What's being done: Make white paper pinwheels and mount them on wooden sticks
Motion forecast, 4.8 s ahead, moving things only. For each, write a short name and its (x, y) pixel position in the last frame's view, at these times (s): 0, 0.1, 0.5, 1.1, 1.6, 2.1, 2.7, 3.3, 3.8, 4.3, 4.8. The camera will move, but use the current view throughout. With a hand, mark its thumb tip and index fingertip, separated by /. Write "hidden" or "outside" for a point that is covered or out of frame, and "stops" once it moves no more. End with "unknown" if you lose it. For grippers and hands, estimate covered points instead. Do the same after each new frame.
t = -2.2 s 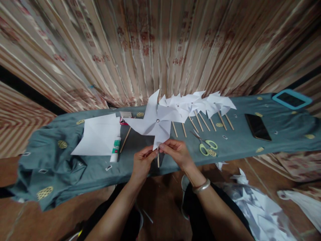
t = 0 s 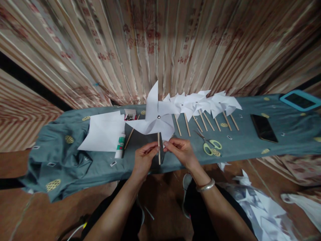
white paper pinwheel on a wooden stick: (159, 119) (159, 119) (164, 122) (169, 124) (168, 124) (165, 123) (165, 122) (165, 123) (169, 124) (165, 122) (162, 121)
left hand: (161, 147)/(159, 143) (161, 148)/(160, 144) (165, 151)/(162, 146) (168, 153)/(165, 148) (167, 152)/(164, 148) (166, 152)/(164, 147) (166, 151)/(165, 146) (166, 151)/(165, 146) (168, 153)/(166, 150) (166, 151)/(164, 147) (164, 150)/(162, 146)
right hand: (162, 144)/(164, 151) (161, 145)/(163, 152) (190, 127)/(189, 129) (184, 130)/(183, 126) (180, 134)/(180, 131) (175, 136)/(174, 143) (172, 138)/(173, 147) (164, 147)/(166, 153) (195, 126)/(196, 122) (184, 133)/(186, 128) (173, 139)/(176, 136)

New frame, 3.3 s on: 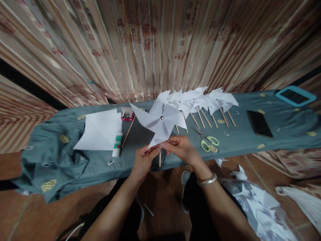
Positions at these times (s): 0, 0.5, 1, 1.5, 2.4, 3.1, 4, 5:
white paper pinwheel on a wooden stick: (162, 120) (166, 121) (161, 120) (159, 118) (160, 119) (147, 111) (174, 120) (164, 111)
left hand: (163, 148)/(163, 144) (166, 150)/(163, 147) (163, 148)/(161, 144) (162, 147)/(160, 143) (164, 148)/(162, 144) (158, 140)/(155, 137) (173, 148)/(170, 145) (166, 139)/(163, 137)
right hand: (161, 144)/(163, 150) (192, 123)/(193, 118) (182, 129)/(183, 125) (170, 136)/(173, 133) (170, 134)/(170, 138) (160, 145)/(158, 146) (197, 118)/(195, 115) (180, 119)/(180, 120)

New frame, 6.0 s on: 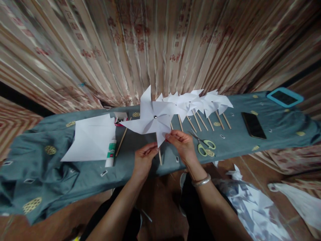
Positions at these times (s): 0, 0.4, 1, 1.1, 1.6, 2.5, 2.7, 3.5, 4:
white paper pinwheel on a wooden stick: (155, 119) (156, 120) (141, 116) (144, 115) (162, 107) (163, 112) stops
left hand: (161, 147)/(158, 143) (163, 150)/(159, 144) (153, 147)/(150, 142) (152, 147)/(149, 141) (148, 151)/(146, 142) (92, 159)/(97, 155) (90, 165)/(97, 157) (81, 164)/(82, 154) (77, 164)/(75, 154)
right hand: (165, 135)/(168, 136) (160, 141)/(163, 141) (150, 158)/(150, 159) (152, 155)/(153, 156) (163, 135)/(166, 141) (152, 152)/(152, 149) (153, 163)/(152, 158) (65, 219)/(71, 219) (89, 163)/(92, 163)

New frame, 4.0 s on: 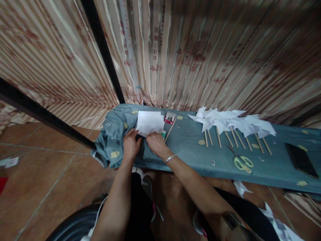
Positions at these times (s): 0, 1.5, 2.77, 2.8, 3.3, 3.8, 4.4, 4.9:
square white paper sheet: (149, 123) (154, 118) (148, 124) (148, 124) (150, 123) (150, 123) (158, 114) (210, 136)
left hand: (140, 138)/(139, 130) (148, 133)/(140, 122) (135, 131)/(121, 121) (134, 131)/(121, 121) (134, 131)/(121, 121) (135, 132)/(126, 123) (149, 137)/(148, 129) (152, 136)/(153, 132)
right hand: (149, 139)/(148, 140) (163, 121)/(163, 123) (147, 132)/(147, 133) (147, 132)/(148, 132) (147, 134)/(146, 136) (145, 132)/(147, 135) (171, 112)/(171, 114) (228, 142)/(226, 143)

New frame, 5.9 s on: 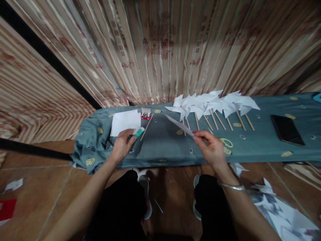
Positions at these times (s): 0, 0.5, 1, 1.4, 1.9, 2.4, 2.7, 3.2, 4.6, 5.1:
square white paper sheet: (181, 126) (171, 141) (173, 141) (172, 140) (172, 141) (172, 141) (172, 140) (172, 141) (178, 137) (172, 143)
left hand: (134, 138)/(134, 130) (150, 152)/(154, 140) (164, 150)/(169, 148) (170, 159)/(175, 148) (171, 164)/(173, 149) (172, 164)/(173, 148) (172, 164)/(173, 148) (172, 164)/(173, 148) (170, 150)/(175, 137) (167, 154)/(172, 154)
right hand: (194, 137)/(193, 137) (180, 154)/(176, 156) (182, 152)/(181, 148) (182, 144)/(182, 145) (181, 142)/(182, 143) (181, 141)/(183, 141) (181, 141)/(183, 141) (175, 145)/(183, 134) (190, 146)/(188, 147) (189, 157)/(178, 149)

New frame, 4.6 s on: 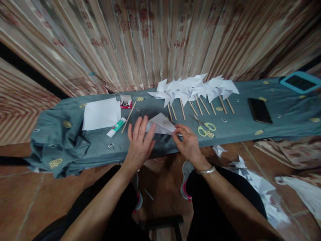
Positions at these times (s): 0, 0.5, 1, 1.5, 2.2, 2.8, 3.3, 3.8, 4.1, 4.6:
square white paper sheet: (161, 125) (154, 132) (153, 135) (149, 134) (147, 134) stops
left hand: (153, 140)/(156, 124) (150, 144)/(155, 144) (144, 148)/(147, 146) (138, 144)/(140, 149) (144, 151)/(147, 139) stops
right hand: (174, 134)/(172, 135) (173, 145)/(161, 138) (168, 143)/(165, 144) (160, 133)/(161, 136) (155, 133)/(158, 135) (153, 133)/(155, 134) (153, 131)/(154, 133) (153, 131)/(154, 132) (153, 131)/(154, 132) (151, 132)/(153, 129)

